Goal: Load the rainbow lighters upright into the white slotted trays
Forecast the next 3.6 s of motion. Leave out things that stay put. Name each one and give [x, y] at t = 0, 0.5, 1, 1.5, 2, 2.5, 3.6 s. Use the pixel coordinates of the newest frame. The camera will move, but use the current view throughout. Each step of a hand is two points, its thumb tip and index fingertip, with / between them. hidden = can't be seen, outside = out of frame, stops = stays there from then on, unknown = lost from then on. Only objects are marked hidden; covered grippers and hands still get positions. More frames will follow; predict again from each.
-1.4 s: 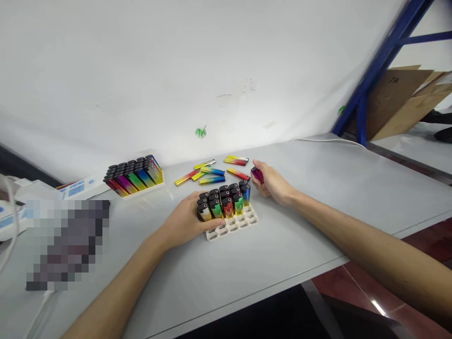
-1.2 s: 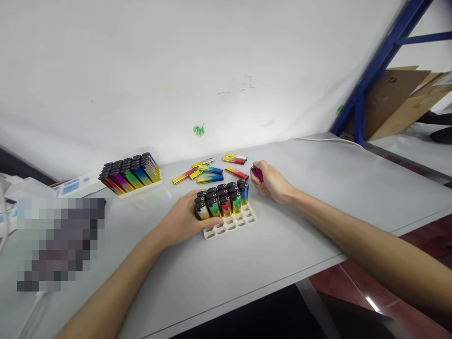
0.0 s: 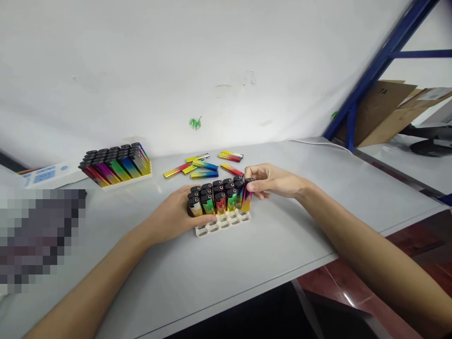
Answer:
red and gold lighter: [232, 170] [232, 170] [232, 170] [232, 170] [231, 170] [261, 158] [262, 167]
right hand: [245, 189]/[253, 188] [243, 193]/[252, 183] [246, 202]/[254, 190] [242, 204]/[252, 191] [240, 174]/[245, 175] [257, 147]/[261, 156] [257, 153]/[264, 172]

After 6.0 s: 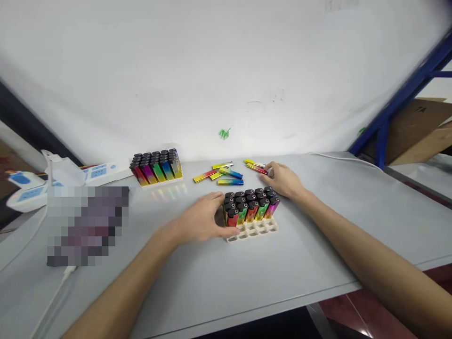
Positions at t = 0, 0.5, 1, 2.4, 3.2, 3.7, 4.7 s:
white slotted tray: [251, 227] [250, 227] hidden [252, 221] [235, 230] [250, 230] [250, 228]
red and gold lighter: [258, 169] [277, 162] [267, 170] [275, 166] [243, 209] [239, 216] [239, 216]
blue and gold lighter: [230, 182] [230, 182] [230, 182] [230, 182] [230, 182] [230, 182] [263, 177]
right hand: [261, 175]/[265, 172] [274, 157]/[274, 161] [267, 160]/[265, 177] [271, 155]/[272, 166] [243, 213]/[244, 210] [271, 167]/[261, 165] [262, 165]/[259, 182]

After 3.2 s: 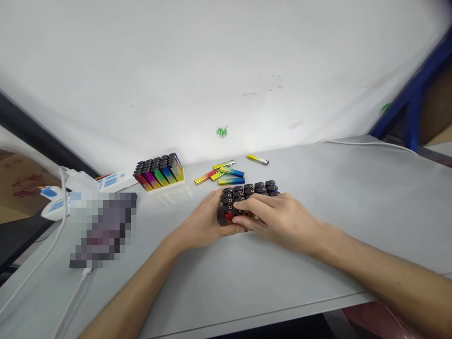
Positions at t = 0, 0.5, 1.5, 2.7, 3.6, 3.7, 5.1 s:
white slotted tray: [234, 232] [250, 232] [250, 229] [248, 225] [249, 229] stops
red and gold lighter: [239, 211] [234, 219] stops
blue and gold lighter: [232, 181] [232, 181] [262, 174] [269, 175] [246, 212] [246, 212] [248, 217]
right hand: [238, 216]/[241, 212] [269, 163]/[259, 162] [260, 161]/[259, 179] [267, 159]/[268, 181] [239, 219]/[249, 205] [237, 216]/[248, 205] [241, 181]/[241, 170]

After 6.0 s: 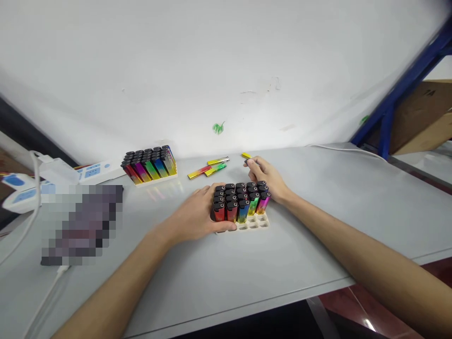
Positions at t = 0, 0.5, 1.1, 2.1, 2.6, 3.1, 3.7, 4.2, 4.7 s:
white slotted tray: [244, 222] [243, 223] [243, 222] [243, 223] [236, 209] [236, 210] [237, 209] [239, 216] [239, 216]
blue and gold lighter: [253, 169] [255, 168] [259, 169] [269, 160] [251, 184] [246, 194] [249, 203] stops
silver and gold lighter: [249, 156] [249, 156] [249, 156] [249, 156] [249, 156] [249, 156] [249, 156] [256, 159] [264, 160]
left hand: [237, 226]/[234, 192] [237, 227]/[235, 194] [237, 227]/[233, 192] [236, 225]/[233, 194] [230, 209]/[220, 184] [231, 210]/[220, 187] [230, 210]/[221, 187] [233, 218]/[228, 187] [233, 218]/[227, 189]
right hand: [247, 161]/[247, 168] [249, 159]/[252, 169] [258, 157]/[262, 176] [262, 148]/[265, 160] [251, 181]/[258, 173] [243, 201]/[250, 188] [252, 163]/[253, 170] [258, 167]/[262, 163] [261, 154]/[264, 158]

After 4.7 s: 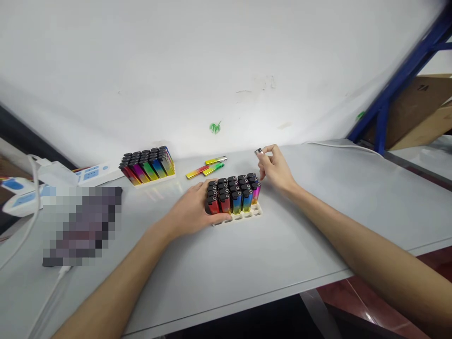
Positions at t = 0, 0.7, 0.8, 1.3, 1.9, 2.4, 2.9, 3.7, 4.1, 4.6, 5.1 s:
white slotted tray: [237, 214] [237, 214] [236, 214] [237, 214] [237, 214] [229, 206] [228, 206] [231, 209] [238, 222] stops
silver and gold lighter: [261, 158] [256, 165] [257, 165] [255, 171] [255, 168] [256, 178] [248, 188] [261, 205] stops
green and gold lighter: [213, 169] [213, 169] [213, 169] [213, 169] [213, 169] [213, 169] [213, 169] [213, 169] [212, 169] [254, 167] [265, 172]
left hand: [231, 216]/[225, 187] [230, 216]/[225, 188] [230, 216]/[224, 189] [230, 216]/[224, 186] [229, 216]/[224, 187] [223, 205]/[214, 179] [222, 204]/[212, 177] [225, 211]/[218, 185] [232, 225]/[223, 201] [233, 224]/[223, 197] [234, 221]/[226, 195]
right hand: [258, 152]/[261, 156] [256, 152]/[264, 174] [256, 154]/[265, 173] [252, 156]/[264, 174] [252, 156]/[250, 173] [253, 169]/[255, 169] [247, 190]/[253, 178] [254, 159]/[257, 171] [224, 173]/[221, 163] [254, 163]/[258, 166] [265, 155]/[269, 180]

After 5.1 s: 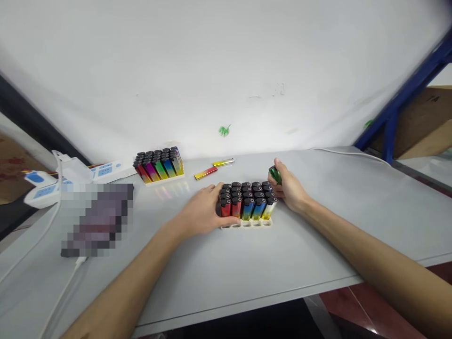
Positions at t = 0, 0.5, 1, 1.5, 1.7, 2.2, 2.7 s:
white slotted tray: [247, 221] [246, 220] [246, 220] [246, 221] [248, 214] [248, 210] [252, 211]
green and gold lighter: [275, 175] [278, 176] [278, 175] [278, 172] [288, 166] [261, 192] [242, 203]
left hand: [242, 221]/[234, 195] [241, 221]/[233, 197] [238, 238]/[233, 186] [236, 231]/[231, 203] [238, 225]/[232, 196] [243, 216]/[235, 194] [245, 217]/[236, 201]
right hand: [274, 158]/[277, 183] [272, 167]/[280, 184] [272, 162]/[281, 184] [276, 158]/[275, 179] [282, 150]/[277, 166] [252, 198]/[259, 183] [233, 211]/[240, 206]

